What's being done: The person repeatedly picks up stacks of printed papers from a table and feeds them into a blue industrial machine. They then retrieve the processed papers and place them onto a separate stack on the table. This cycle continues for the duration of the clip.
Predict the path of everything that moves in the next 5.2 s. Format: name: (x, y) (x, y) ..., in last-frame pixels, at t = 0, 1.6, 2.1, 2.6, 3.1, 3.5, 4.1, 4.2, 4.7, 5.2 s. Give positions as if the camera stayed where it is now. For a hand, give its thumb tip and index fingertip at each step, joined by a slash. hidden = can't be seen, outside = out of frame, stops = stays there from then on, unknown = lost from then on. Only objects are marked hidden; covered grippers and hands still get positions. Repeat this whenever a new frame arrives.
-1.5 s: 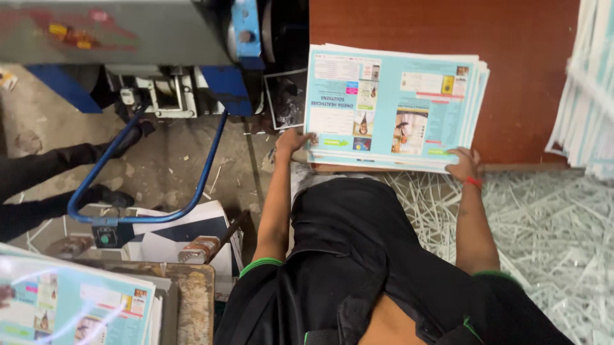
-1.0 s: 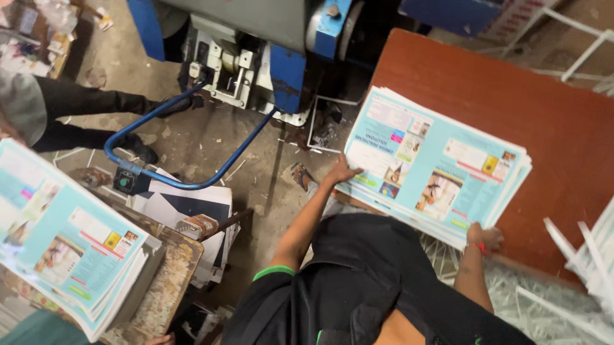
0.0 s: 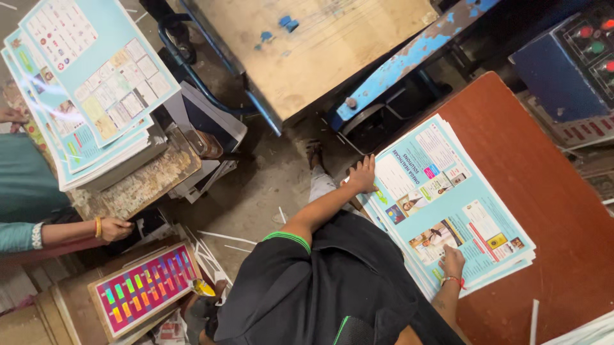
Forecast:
stack of light-blue printed sheets: (446, 206) (446, 206) (446, 206) (446, 206) (446, 206) (446, 206) (446, 206) (446, 206) (431, 217) (453, 221)
light-blue printed sheet: hidden hidden outside (372, 22) (441, 209) (438, 212) (431, 205) (431, 205) (420, 209) (443, 216)
left hand: (379, 191)/(371, 153) (291, 132)/(297, 136) (306, 90)/(322, 96) (259, 41)/(292, 35) (371, 151)/(369, 154) (371, 158)/(362, 159) (365, 153)/(362, 155) (363, 152)/(361, 153) (369, 167)/(365, 167) (390, 182)/(385, 184)
right hand: (445, 239)/(444, 243) (447, 101)/(451, 94) outside (489, 111)/(485, 89) (415, 282)/(427, 268) (456, 276)/(466, 277) (462, 274)/(468, 279) (453, 271)/(460, 275) (440, 267)/(449, 268) (456, 270)/(455, 267)

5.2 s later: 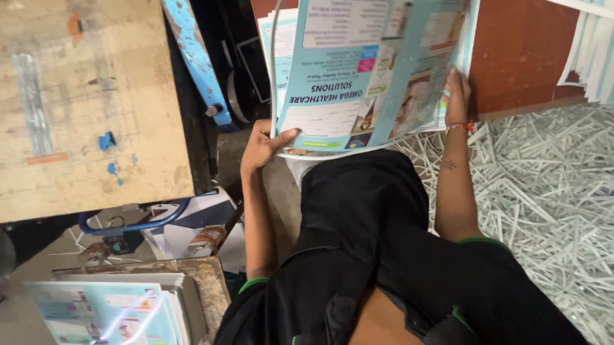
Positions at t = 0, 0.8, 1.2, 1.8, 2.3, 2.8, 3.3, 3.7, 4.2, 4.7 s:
stack of light-blue printed sheets: (369, 77) (359, 90) (342, 99) (336, 119) (344, 72) (355, 82) (348, 64) (344, 99) (340, 95) (336, 90)
light-blue printed sheet: (374, 72) (358, 89) hidden hidden hidden hidden hidden hidden hidden hidden
left hand: (294, 132)/(296, 134) (306, 127)/(278, 123) (269, 122)/(271, 130) (271, 104)/(261, 106) (219, 78)/(232, 94) (186, 59)/(217, 75) (212, 55)/(220, 58) (234, 57)/(241, 73) (258, 110)/(242, 92) (271, 109)/(261, 106)
right hand: (453, 73)/(453, 69) (441, 73)/(459, 70) (430, 101)/(446, 100) (420, 130)/(421, 142) (483, 126)/(452, 141) (541, 69)/(508, 78) (530, 52)/(565, 44) (550, 56)/(546, 43) (503, 51)/(527, 44) (421, 71)/(434, 58)

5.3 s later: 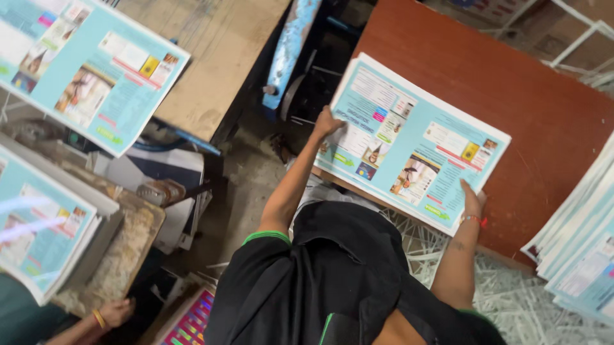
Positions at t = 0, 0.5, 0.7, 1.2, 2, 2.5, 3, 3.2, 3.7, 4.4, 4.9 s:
left hand: (347, 122)/(333, 109) (336, 146)/(320, 131) (335, 156)/(322, 138) (337, 157)/(321, 133) (332, 163)/(321, 141) (324, 162)/(312, 140) (324, 160)/(314, 145) (325, 156)/(313, 140) (323, 164)/(313, 142) stops
right hand: (461, 176)/(463, 172) (469, 191)/(470, 191) (451, 180)/(452, 181) (435, 171)/(435, 171) (431, 183)/(432, 184) (426, 179)/(426, 180) (429, 179)/(427, 181) (427, 176)/(426, 178) (427, 179)/(427, 180) (431, 182)/(432, 183) (430, 183)/(430, 184)

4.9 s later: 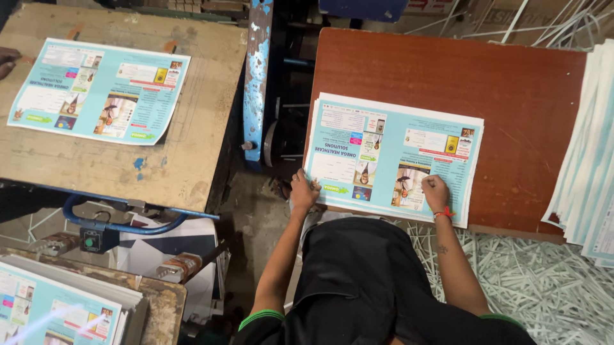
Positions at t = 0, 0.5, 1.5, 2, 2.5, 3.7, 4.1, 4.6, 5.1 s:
left hand: (320, 188)/(302, 170) (318, 187)/(300, 170) (319, 186)/(298, 166) (311, 182)/(295, 169) (305, 178)/(286, 168) (296, 188)/(294, 186) (263, 202)/(267, 202) (234, 211)/(243, 204) (164, 192)/(184, 167)
right hand: (421, 175)/(421, 176) (418, 170)/(418, 172) (415, 171)/(416, 172) (410, 165)/(410, 171) (378, 172)/(380, 175) (346, 176)/(350, 175) (333, 146)/(335, 145) unknown

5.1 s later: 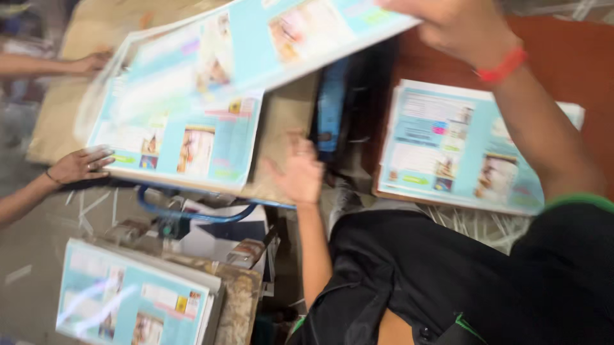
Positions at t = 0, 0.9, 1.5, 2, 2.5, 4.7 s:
light-blue printed sheet: (178, 129) hidden hidden hidden (265, 49) hidden
left hand: (261, 159)/(288, 131) (396, 150)/(366, 136) (339, 161)/(342, 171) (312, 168)/(322, 162) (217, 141)/(235, 116) (338, 151)/(350, 143)

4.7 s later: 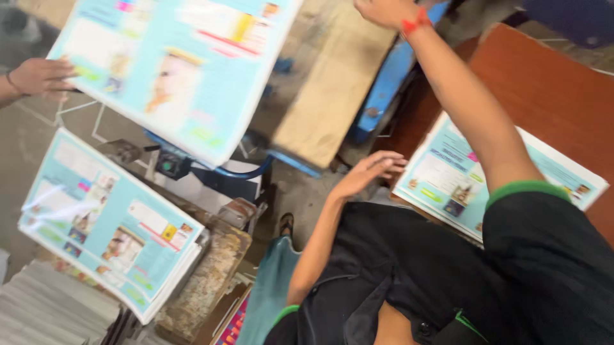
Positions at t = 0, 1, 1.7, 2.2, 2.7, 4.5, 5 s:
light-blue printed sheet: (110, 222) (110, 222) (110, 222) (110, 222) (110, 222) hidden outside
left hand: (389, 163)/(400, 159) (435, 185)/(420, 174) (414, 183)/(404, 189) (381, 160)/(384, 171) (345, 124)/(373, 117) (364, 164)/(370, 160) (375, 117)/(412, 107)
right hand: (370, 13)/(382, 13) (507, 187)/(501, 185) (513, 143)/(513, 136) unknown

